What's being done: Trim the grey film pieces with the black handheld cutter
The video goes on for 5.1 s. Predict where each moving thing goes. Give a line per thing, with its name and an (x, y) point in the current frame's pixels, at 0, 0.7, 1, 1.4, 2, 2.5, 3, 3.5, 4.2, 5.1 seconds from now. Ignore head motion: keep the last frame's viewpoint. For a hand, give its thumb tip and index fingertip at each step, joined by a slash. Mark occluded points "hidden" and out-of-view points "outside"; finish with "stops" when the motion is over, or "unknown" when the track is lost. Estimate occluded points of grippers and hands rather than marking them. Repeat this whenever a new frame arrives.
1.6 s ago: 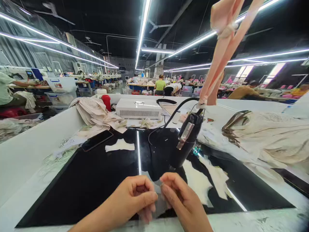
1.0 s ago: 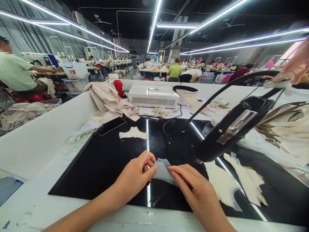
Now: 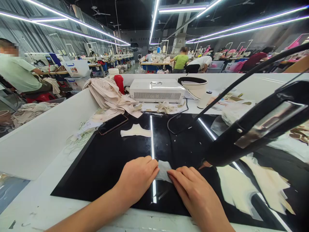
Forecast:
black handheld cutter: (261, 128) (261, 128) (261, 128) (261, 128) (261, 128) (239, 130) (222, 132) (219, 130) (214, 130) (214, 128)
translucent grey film piece: (164, 170) (167, 168) (167, 168) (167, 168) (174, 181) (176, 185) stops
left hand: (155, 167)/(153, 172) (170, 180)/(169, 174) (169, 180)/(169, 175) (169, 179)/(168, 174) (174, 187)/(172, 181) (176, 191)/(170, 186) stops
right hand: (174, 176)/(167, 175) (173, 176)/(168, 176) (174, 176)/(168, 175) (174, 176)/(168, 176) (252, 164)/outside (207, 138)/(216, 116) (191, 140)/(202, 124) (189, 138)/(202, 124) (185, 138)/(195, 125) (184, 136)/(195, 129)

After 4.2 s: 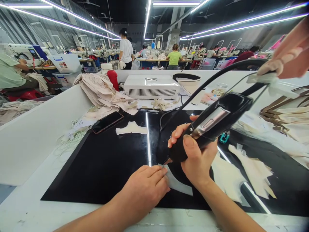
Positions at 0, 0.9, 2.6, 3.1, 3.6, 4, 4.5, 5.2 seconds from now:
black handheld cutter: (211, 126) (209, 123) (250, 152) (233, 148) (216, 144) (217, 146) (198, 138) (198, 138)
translucent grey film piece: (172, 179) (172, 179) (162, 171) (161, 173) (159, 174) (157, 176) (161, 183) (161, 184)
left hand: (171, 186)/(166, 182) (171, 187)/(168, 181) (152, 182)/(162, 178) unknown
right hand: (181, 134)/(191, 121) (180, 132)/(191, 124) (232, 166)/(243, 151) unknown

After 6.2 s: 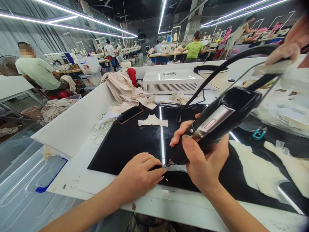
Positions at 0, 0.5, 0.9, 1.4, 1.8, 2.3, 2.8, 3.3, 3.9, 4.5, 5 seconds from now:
black handheld cutter: (215, 123) (213, 124) (214, 124) (215, 124) (230, 122) (243, 120) (233, 119) (231, 119) (235, 128) (233, 134) (254, 123)
left hand: (164, 176)/(167, 172) (164, 177)/(168, 173) (161, 177)/(166, 173) (158, 168)/(163, 167) (158, 171)/(163, 169) (168, 171)/(180, 157) (172, 181)/(181, 157) (173, 184)/(183, 157) (174, 185)/(182, 158) (173, 185)/(185, 157) (168, 176)/(168, 171)
right hand: (181, 134)/(200, 121) (179, 135)/(197, 123) (179, 134)/(197, 123) (179, 135)/(198, 121) (194, 130)/(213, 118) (203, 128)/(221, 123) (197, 128)/(216, 117) (197, 128)/(215, 119) (199, 139)/(213, 123) (197, 147)/(209, 127) (211, 132)/(227, 117)

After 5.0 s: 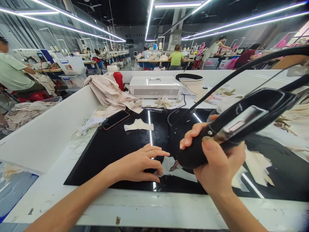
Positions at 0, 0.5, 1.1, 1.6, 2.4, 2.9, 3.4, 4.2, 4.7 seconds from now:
black handheld cutter: (235, 126) (234, 123) (213, 121) (220, 124) (227, 134) (234, 142) (238, 140) (246, 131) (230, 126)
translucent grey film piece: (170, 166) (159, 158) (162, 164) (163, 166) (163, 166) (163, 166) (163, 166) (167, 159) (168, 167)
left hand: (160, 183)/(159, 177) (142, 144)/(145, 148) (171, 185)/(168, 157) (171, 187)/(168, 158) (171, 188)/(171, 155) (171, 187)/(168, 157) (171, 188)/(168, 156) (158, 159)/(162, 162) (166, 174)/(171, 170)
right hand: (199, 136)/(212, 120) (200, 131)/(214, 124) (185, 128)/(201, 118) (187, 132)/(204, 121) (194, 143)/(207, 127) (200, 148)/(213, 131) (203, 147)/(216, 131) (210, 136)/(227, 126) (194, 134)/(210, 124)

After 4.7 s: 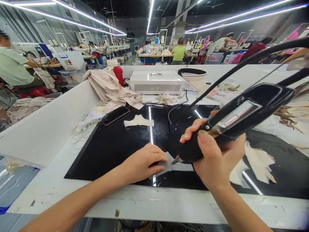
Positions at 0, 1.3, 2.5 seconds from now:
black handheld cutter: (236, 121) (244, 123) (262, 125)
left hand: (166, 169)/(170, 165) (165, 179)/(173, 171) (170, 183)/(170, 173)
right hand: (196, 130)/(213, 119) (204, 130)/(221, 121) (216, 132)/(238, 128)

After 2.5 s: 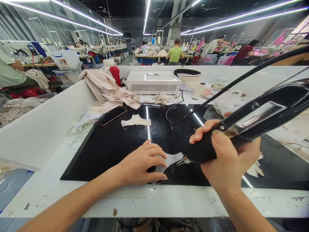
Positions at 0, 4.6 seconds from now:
black handheld cutter: (249, 122) (251, 103)
translucent grey film piece: (170, 159) (151, 142)
left hand: (167, 180)/(167, 171) (149, 142)/(144, 131)
right hand: (208, 130)/(229, 125) (158, 148)/(156, 150)

